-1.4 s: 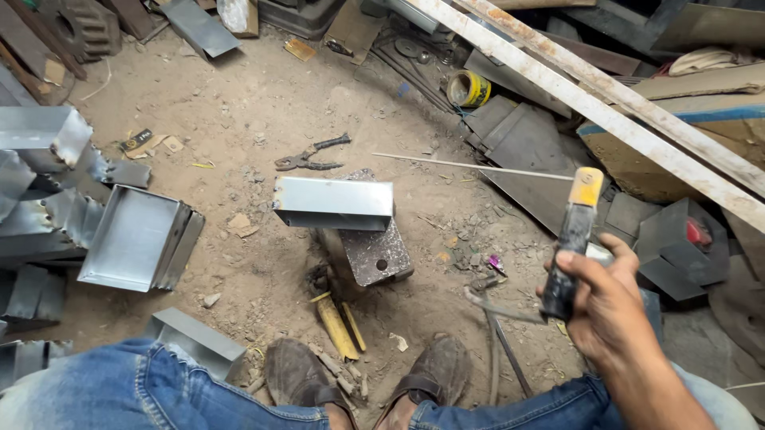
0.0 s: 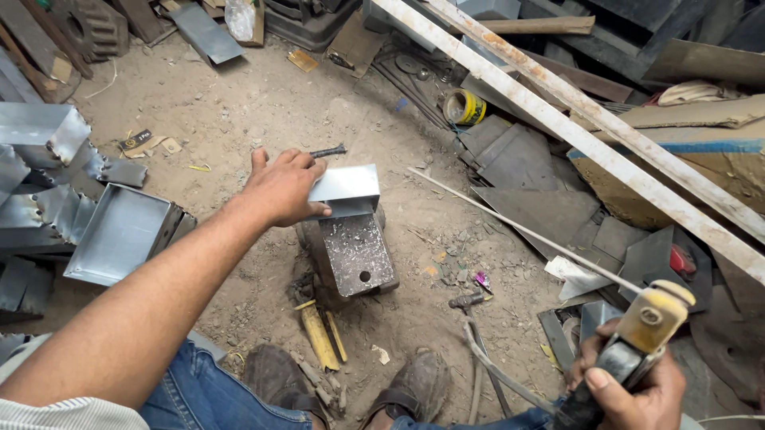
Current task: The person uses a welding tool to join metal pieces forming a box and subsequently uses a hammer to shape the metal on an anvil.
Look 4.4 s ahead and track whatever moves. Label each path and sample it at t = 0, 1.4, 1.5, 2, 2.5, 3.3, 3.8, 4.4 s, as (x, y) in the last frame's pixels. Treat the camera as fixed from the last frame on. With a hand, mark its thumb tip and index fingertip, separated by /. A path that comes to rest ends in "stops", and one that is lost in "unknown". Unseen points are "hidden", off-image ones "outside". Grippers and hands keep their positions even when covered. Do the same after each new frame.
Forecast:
yellow and black welding electrode holder with rod: (625, 356) (608, 388) (608, 386) (608, 386) (605, 395) (591, 394) (607, 382) (580, 400)
right hand: (596, 372)/(608, 334) (575, 394)/(583, 366) (574, 394)/(581, 366) (572, 390)/(580, 362) (572, 403)/(582, 376) (559, 397)/(567, 378) (575, 390)/(578, 368) (546, 406)/(560, 382)

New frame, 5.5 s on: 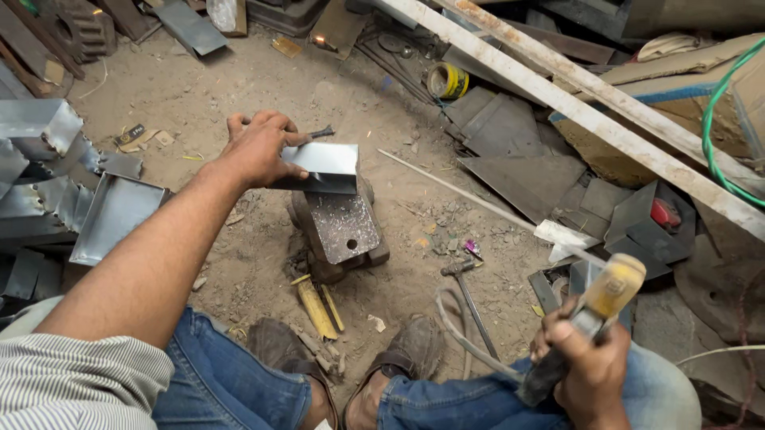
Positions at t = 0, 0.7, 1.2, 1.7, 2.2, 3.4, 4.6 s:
yellow and black welding electrode holder with rod: (588, 322) (559, 340) (549, 339) (565, 345) (554, 344) (559, 343) (590, 334)
shiny sheet-metal box: (307, 167) (308, 165) (304, 164) (306, 167) (307, 165) (308, 166) (325, 167)
right hand: (556, 328)/(559, 311) (528, 349)/(541, 325) (520, 347)/(534, 323) (532, 349)/(550, 325) (525, 351)/(538, 327) (528, 353)/(542, 330) (538, 334)/(551, 314)

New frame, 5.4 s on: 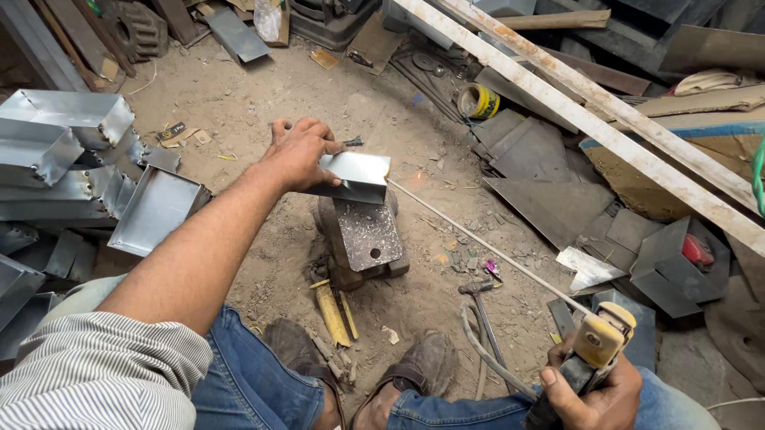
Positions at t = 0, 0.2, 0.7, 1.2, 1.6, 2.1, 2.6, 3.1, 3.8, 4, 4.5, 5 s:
yellow and black welding electrode holder with rod: (582, 368) (571, 381) (583, 370) stops

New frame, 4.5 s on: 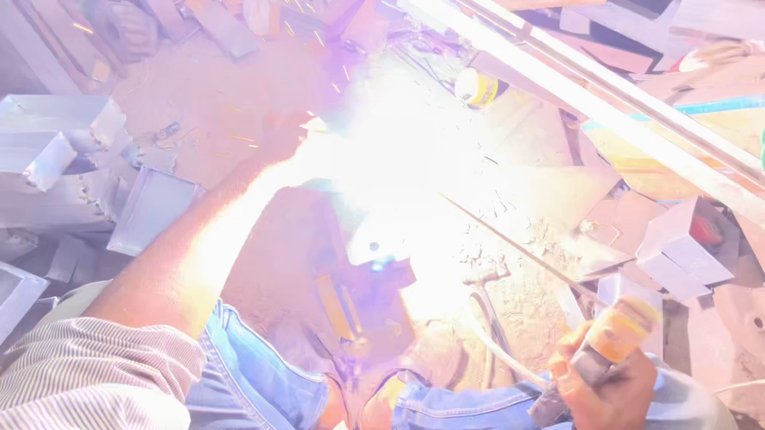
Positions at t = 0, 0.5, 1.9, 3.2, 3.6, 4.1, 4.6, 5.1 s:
yellow and black welding electrode holder with rod: (594, 360) (590, 360) (599, 333) (586, 356) (609, 361) (586, 357) (584, 358) (592, 348)
right hand: (563, 362)/(576, 340) (558, 366)/(570, 342) (577, 326)/(565, 325) (552, 361)/(563, 343) (573, 365)/(589, 341) (553, 365)/(564, 345) (551, 364)/(561, 346) (565, 353)/(564, 340)

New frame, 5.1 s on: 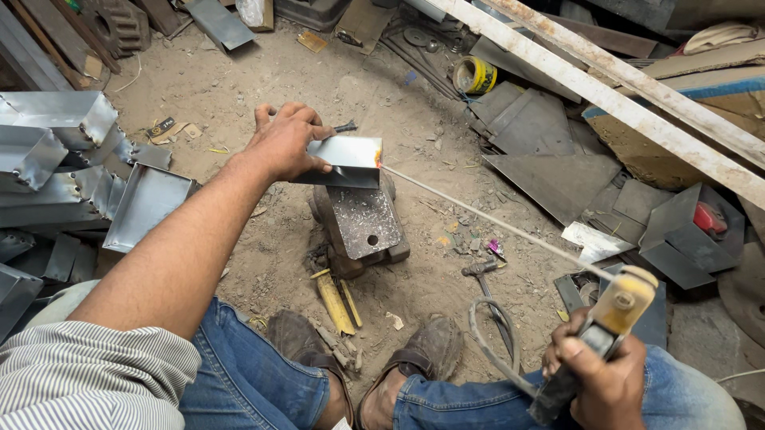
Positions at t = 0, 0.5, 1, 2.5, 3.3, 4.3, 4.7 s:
yellow and black welding electrode holder with rod: (599, 336) (609, 351) (589, 350) (590, 346) (591, 347) (571, 353) (570, 353)
right hand: (571, 342)/(569, 328) (572, 348)/(588, 326) (555, 359)/(567, 337) (558, 354)/(570, 333) (561, 356)/(573, 334) (539, 357)/(552, 337) (535, 359)/(548, 340)

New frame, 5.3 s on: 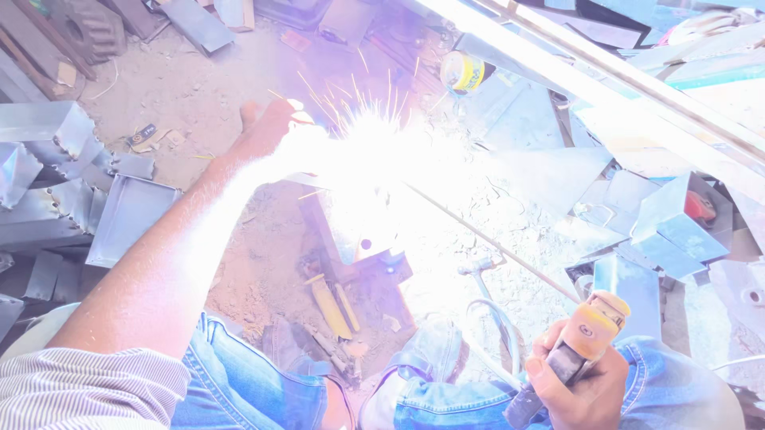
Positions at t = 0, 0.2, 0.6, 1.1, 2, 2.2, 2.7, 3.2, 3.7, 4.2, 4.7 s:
yellow and black welding electrode holder with rod: (568, 357) (569, 358) (576, 360) (567, 343) (570, 337) (565, 337) (568, 342) (569, 340) (565, 339) (581, 342) (566, 315)
right hand: (533, 362)/(548, 342) (537, 361)/(551, 344) (541, 363)/(556, 341) (532, 348)/(547, 328) (534, 342)/(549, 323) (531, 342)/(547, 323) (535, 345)/(553, 326) (535, 344)/(548, 323) (531, 344)/(546, 325) (546, 344)/(562, 325) (534, 320)/(546, 309)

